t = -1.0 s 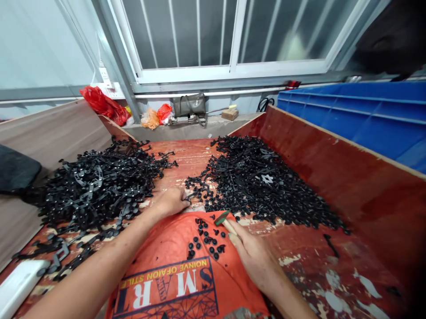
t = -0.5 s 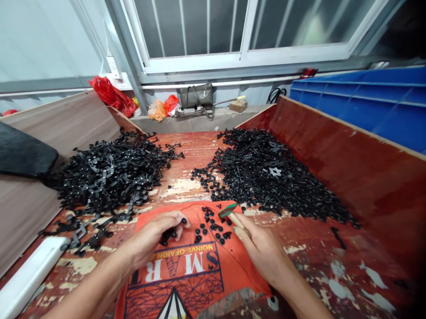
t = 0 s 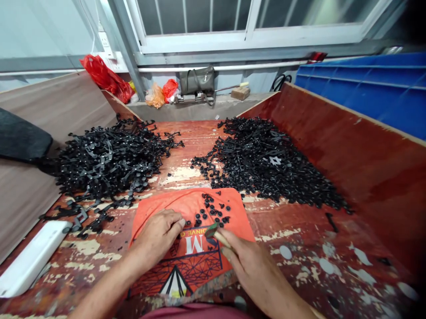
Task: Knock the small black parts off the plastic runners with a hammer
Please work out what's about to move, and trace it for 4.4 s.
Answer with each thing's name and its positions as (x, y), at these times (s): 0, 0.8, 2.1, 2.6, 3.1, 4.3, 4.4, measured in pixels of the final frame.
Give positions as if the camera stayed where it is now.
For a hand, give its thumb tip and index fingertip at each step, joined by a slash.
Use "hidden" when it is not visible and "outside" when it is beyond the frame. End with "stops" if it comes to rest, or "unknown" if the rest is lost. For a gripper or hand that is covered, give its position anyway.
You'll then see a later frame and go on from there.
wooden-handled hammer with green head: (228, 245) (231, 271) (220, 247) (225, 236) (234, 235) (231, 237) (231, 238)
black plastic runner: (183, 227) (188, 227) (192, 230) stops
left hand: (184, 219)/(177, 235) (187, 224)/(175, 239) (194, 227)/(185, 243) (191, 227)/(185, 242) (190, 228)/(186, 244) (190, 229)/(183, 248) (191, 230)/(185, 248)
right hand: (225, 245)/(214, 228) (216, 264)/(203, 244) (216, 240)/(206, 218) (223, 238)/(211, 215) (232, 236)/(220, 216) (231, 239)/(219, 218) (231, 241)/(219, 219)

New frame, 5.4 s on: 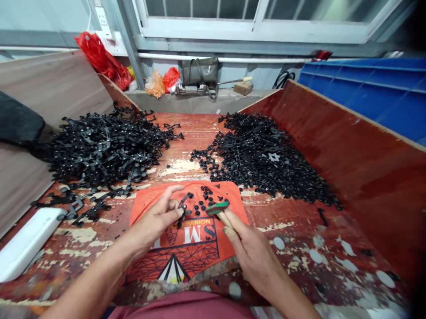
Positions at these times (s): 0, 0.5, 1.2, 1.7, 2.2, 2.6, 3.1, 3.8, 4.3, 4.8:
wooden-handled hammer with green head: (229, 225) (227, 232) (228, 224) (215, 218) (231, 212) (226, 216) (223, 213) (213, 220) (216, 235) (216, 246)
black plastic runner: (183, 208) (189, 210) (189, 213) (187, 212) (187, 211) (190, 212) (190, 211) (194, 220) (187, 226) (199, 226)
left hand: (184, 208)/(186, 191) (194, 205)/(189, 204) (198, 208)/(192, 207) (198, 206)/(192, 207) (195, 204)/(190, 204) (197, 207)/(191, 207) (198, 207)/(191, 206) (199, 209)/(195, 204) (194, 226)/(189, 238) (208, 239)/(201, 239)
right hand: (226, 227)/(217, 208) (226, 233)/(215, 214) (227, 224)/(214, 207) (215, 217)/(203, 198) (227, 212)/(216, 196) (225, 216)/(214, 199) (219, 214)/(209, 192) (201, 226)/(200, 220) (213, 233)/(214, 243) (220, 245)/(206, 243)

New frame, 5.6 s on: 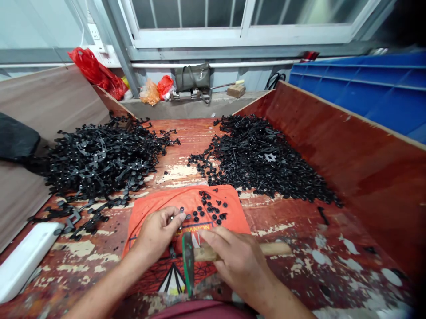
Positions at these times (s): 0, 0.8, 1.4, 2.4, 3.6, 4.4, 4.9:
wooden-handled hammer with green head: (223, 253) (236, 261) (222, 246) (231, 260) (231, 243) (230, 237) (229, 243)
black plastic runner: (179, 223) (188, 217) (165, 219) (173, 230) (197, 225) (200, 227) (189, 217)
left hand: (188, 216)/(179, 230) (188, 216)/(181, 228) (171, 205)/(166, 219) (182, 217)/(173, 231) (198, 225)/(190, 241) (195, 226)/(189, 241) (188, 214)/(184, 227)
right hand: (222, 251)/(199, 232) (223, 263)/(208, 251) (210, 243)/(203, 241) (219, 251)/(206, 237) (232, 248)/(220, 223) (227, 240)/(215, 217) (228, 244)/(216, 223)

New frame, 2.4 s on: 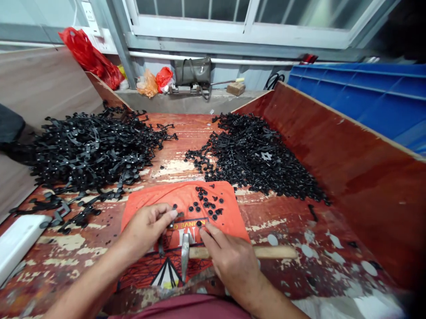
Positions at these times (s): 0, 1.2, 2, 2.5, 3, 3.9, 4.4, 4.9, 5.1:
wooden-handled hammer with green head: (226, 253) (227, 237) (226, 231) (225, 237) (218, 222) (223, 246) stops
black plastic runner: (170, 223) (194, 220) (196, 222) (185, 211) (204, 232) (184, 207) (187, 211) stops
left hand: (180, 211)/(169, 225) (194, 219)/(186, 235) (191, 221)/(185, 236) (185, 209)/(180, 221) (205, 226)/(201, 237) (188, 202)/(185, 208) (190, 205)/(189, 207) (193, 202)/(186, 206) (195, 202)/(188, 206)
right hand: (215, 246)/(202, 231) (228, 242)/(217, 217) (223, 235)/(212, 212) (223, 238)/(212, 218) (211, 224)/(205, 223) (223, 247)/(211, 237) stops

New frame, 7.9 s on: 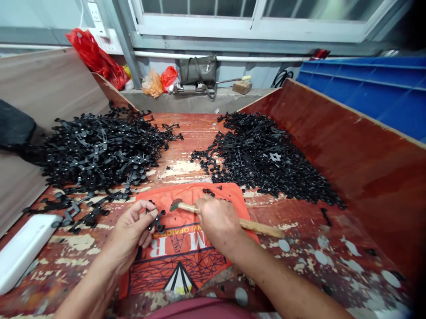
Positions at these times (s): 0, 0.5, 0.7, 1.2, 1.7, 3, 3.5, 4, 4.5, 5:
wooden-handled hammer with green head: (220, 218) (206, 212) (206, 214) (221, 224) (206, 215) (231, 198) (221, 222) (204, 208) (225, 234) (223, 233)
black plastic runner: (156, 223) (138, 225) (137, 222) (175, 215) (177, 213) (172, 217) (165, 215) (151, 222) (175, 210) (176, 211)
left hand: (161, 209)/(154, 211) (140, 214)/(137, 214) (140, 211)/(135, 210) (180, 204)/(173, 203) (180, 204)/(175, 204) (155, 208)/(167, 201) (160, 228)/(175, 223) (147, 224)/(152, 228) (177, 206)/(176, 215) (177, 210)/(177, 217)
right hand: (201, 208)/(199, 212) (190, 207)/(190, 211) (185, 207)/(185, 210) (222, 225)/(208, 210) (206, 215)/(191, 200) (225, 201)/(217, 193) (207, 211)/(207, 218) (191, 207)/(187, 204) (216, 231)/(204, 218) (214, 229)/(201, 214)

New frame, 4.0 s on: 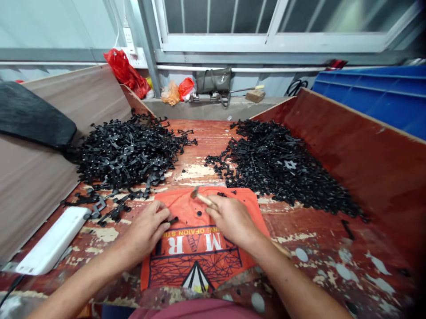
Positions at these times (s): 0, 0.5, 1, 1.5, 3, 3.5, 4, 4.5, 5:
wooden-handled hammer with green head: (220, 211) (241, 237) (239, 237) (220, 223) (237, 240) (258, 269) (262, 222) (220, 220) (259, 235)
black plastic runner: (170, 221) (192, 211) (192, 212) (190, 214) (157, 165) hidden hidden hidden hidden
left hand: (167, 222)/(171, 226) (194, 207)/(192, 216) (194, 211)/(193, 218) (195, 211)/(194, 221) (155, 171)/(155, 163) (218, 202)/(217, 205) (192, 205)/(191, 207) (191, 186)/(192, 188) (214, 194)/(220, 199)
right hand: (208, 208)/(203, 206) (232, 233)/(220, 220) (230, 232)/(217, 216) (217, 221)/(205, 204) (235, 240)/(221, 227) (242, 265)/(233, 257) (242, 210)/(237, 211) (208, 217)/(204, 217) (242, 224)/(230, 212)

